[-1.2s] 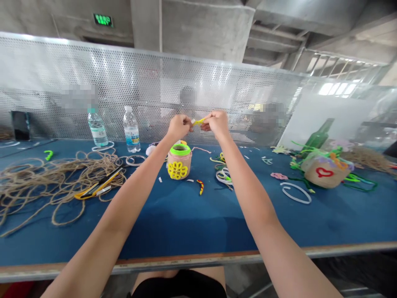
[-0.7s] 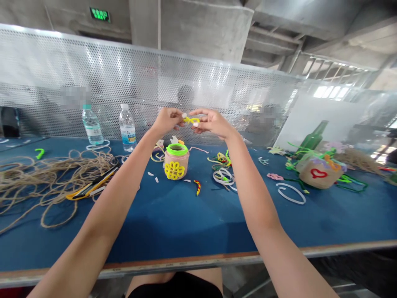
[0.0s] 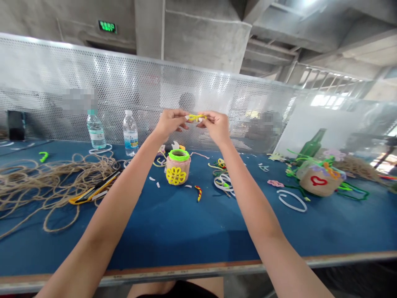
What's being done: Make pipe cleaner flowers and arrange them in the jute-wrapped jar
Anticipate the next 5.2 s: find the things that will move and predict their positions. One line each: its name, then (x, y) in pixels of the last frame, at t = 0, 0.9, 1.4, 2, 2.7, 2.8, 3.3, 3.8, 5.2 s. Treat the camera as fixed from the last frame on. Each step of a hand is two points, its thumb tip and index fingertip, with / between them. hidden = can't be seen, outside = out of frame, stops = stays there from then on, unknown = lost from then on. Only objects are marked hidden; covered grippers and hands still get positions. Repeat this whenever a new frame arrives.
yellow looped pipe cleaner flower: (195, 118) (193, 122) (196, 126) (194, 131) (196, 130) (196, 131) (194, 131) stops
small yellow looped pipe cleaner: (221, 163) (221, 163) (221, 163) (219, 162) (224, 158) (222, 157) (211, 165) (211, 165) (200, 130)
light green pipe cleaner: (230, 161) (230, 161) (230, 161) (230, 161) (230, 161) (230, 161) (218, 159) (217, 162) (197, 146)
small tangle of jute twine: hidden hidden hidden hidden (230, 166) (230, 166) (230, 166) (230, 166) (196, 159)
dark green pipe cleaner: (218, 172) (218, 172) (218, 172) (218, 172) (218, 172) (218, 172) (218, 172) (218, 172) (196, 174)
left hand: (187, 118)/(191, 117) (186, 124)/(188, 123) (187, 128)/(189, 127) (187, 129)/(192, 127) (190, 130)/(192, 129) (190, 130)/(192, 129) (187, 129)/(190, 128) (186, 128)/(191, 123) (196, 131)/(197, 134)
right hand: (199, 116)/(196, 114) (199, 124)/(199, 121) (205, 126)/(203, 119) (219, 161)/(218, 159) (225, 156)/(228, 157) (223, 154)/(226, 155) (217, 161)/(211, 159) (209, 161)/(204, 160) (199, 128)/(202, 126)

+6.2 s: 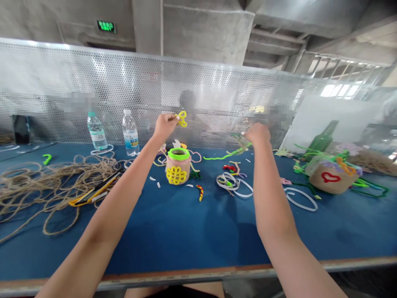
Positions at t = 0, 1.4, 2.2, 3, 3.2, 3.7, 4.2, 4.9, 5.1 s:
yellow looped pipe cleaner flower: (182, 118) (192, 115) (199, 120) (195, 107) (198, 107) (198, 107) (196, 111) (194, 117) (192, 115)
light green pipe cleaner: (226, 155) (215, 156) stops
small tangle of jute twine: (241, 141) (265, 170) stops
left hand: (177, 119)/(178, 123) (189, 119)/(191, 114) (194, 124)/(195, 124) (188, 113)/(190, 115) (189, 113)/(191, 112) (191, 112)/(190, 118) (193, 114)/(190, 124) (189, 121)/(189, 124) (189, 118)/(188, 119)
right hand: (234, 130)/(235, 132) (196, 115)/(197, 125) (204, 115)/(204, 117) (198, 113)/(197, 112) (192, 112)/(196, 117) (194, 109)/(197, 108) (192, 116)/(194, 111) stops

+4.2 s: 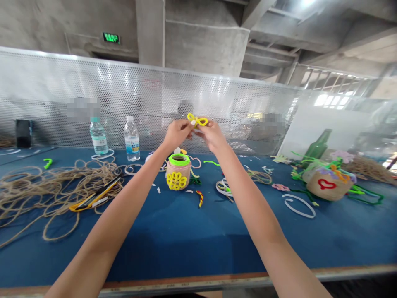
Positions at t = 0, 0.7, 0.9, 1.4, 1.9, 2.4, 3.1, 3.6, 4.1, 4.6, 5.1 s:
left hand: (194, 123)/(191, 132) (190, 129)/(191, 132) (191, 126)/(190, 127) (189, 119)/(190, 121) (191, 119)/(190, 122) (190, 120)/(190, 122) (189, 121)/(191, 124) (184, 120)/(186, 125) (184, 121)/(190, 114) (187, 120)/(194, 115) (187, 121)/(196, 121)
right hand: (193, 124)/(196, 120) (195, 124)/(198, 123) (196, 125)/(197, 121) (194, 124)/(197, 118) (195, 121)/(197, 118) (196, 125)/(194, 122) (197, 122)/(194, 118) (191, 125)/(190, 114) (192, 123)/(192, 113) (193, 124)/(193, 119) (197, 132)/(196, 128)

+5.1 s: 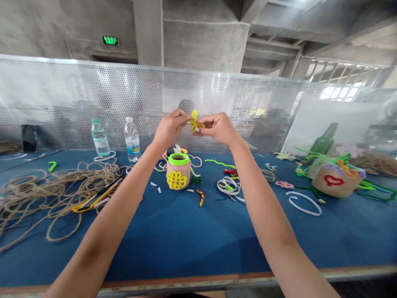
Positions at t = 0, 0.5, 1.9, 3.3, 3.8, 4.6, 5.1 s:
yellow looped pipe cleaner flower: (195, 122) (198, 126) (198, 122) (191, 119) (191, 119) (189, 118) (188, 117)
left hand: (185, 120)/(194, 120) (189, 124)/(198, 124) (196, 126)/(194, 121) (190, 122)/(184, 111) (190, 123)/(186, 110) (188, 122)/(186, 122) (187, 123)/(184, 122)
right hand: (194, 131)/(193, 127) (196, 118)/(197, 121) (200, 114)/(204, 115) (195, 115)/(195, 119) (191, 117)/(195, 120) (188, 121)/(190, 123) (190, 121)/(190, 121)

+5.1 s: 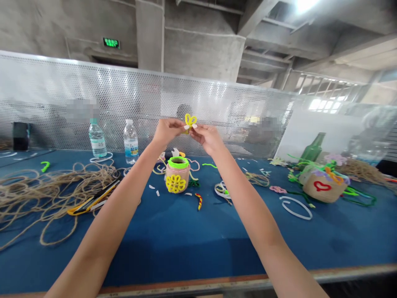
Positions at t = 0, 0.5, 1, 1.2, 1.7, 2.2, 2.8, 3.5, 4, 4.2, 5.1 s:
yellow looped pipe cleaner flower: (190, 123) (191, 121) (189, 117) (190, 116) (191, 129) (190, 136) (187, 137) (189, 133) (194, 124) (195, 126) (193, 117)
left hand: (190, 128)/(187, 127) (191, 126)/(187, 126) (186, 123)/(184, 123) (188, 124)/(185, 124) (188, 126)/(189, 116) (191, 133)/(194, 124) (186, 134)/(187, 124) (187, 124)/(188, 120) (188, 119)/(191, 117) (190, 123)/(192, 120) (193, 120)/(193, 124)
right hand: (192, 126)/(192, 126) (192, 126)/(191, 126) (191, 124)/(189, 123) (190, 123)/(189, 123) (191, 126)/(194, 130) (186, 132)/(192, 135) (185, 136)/(191, 138) (186, 127)/(193, 131) (195, 115)/(198, 120) (195, 116)/(198, 121) (198, 121)/(196, 119)

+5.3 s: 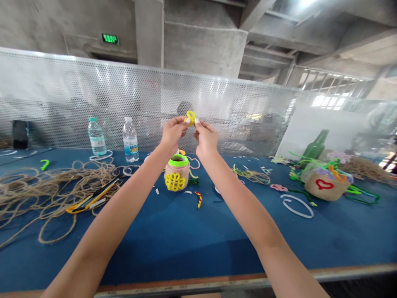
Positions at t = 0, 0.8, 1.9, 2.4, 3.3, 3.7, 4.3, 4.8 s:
yellow looped pipe cleaner flower: (191, 118) (185, 123) (182, 126) (186, 117) (190, 130) (189, 131) (222, 246) (210, 218)
left hand: (190, 122)/(189, 121) (187, 129)/(187, 110) (192, 124)/(193, 130) (198, 118)/(197, 118) (197, 138)/(202, 130) (195, 139)/(202, 130) (201, 159)/(195, 163) (210, 225)/(213, 218)
right hand: (195, 120)/(192, 120) (190, 121)/(191, 123) (187, 119)/(191, 123) (190, 111)/(194, 117) (208, 115)/(211, 123) (200, 125)/(207, 132) (203, 156)/(201, 155) (202, 159)/(199, 154)

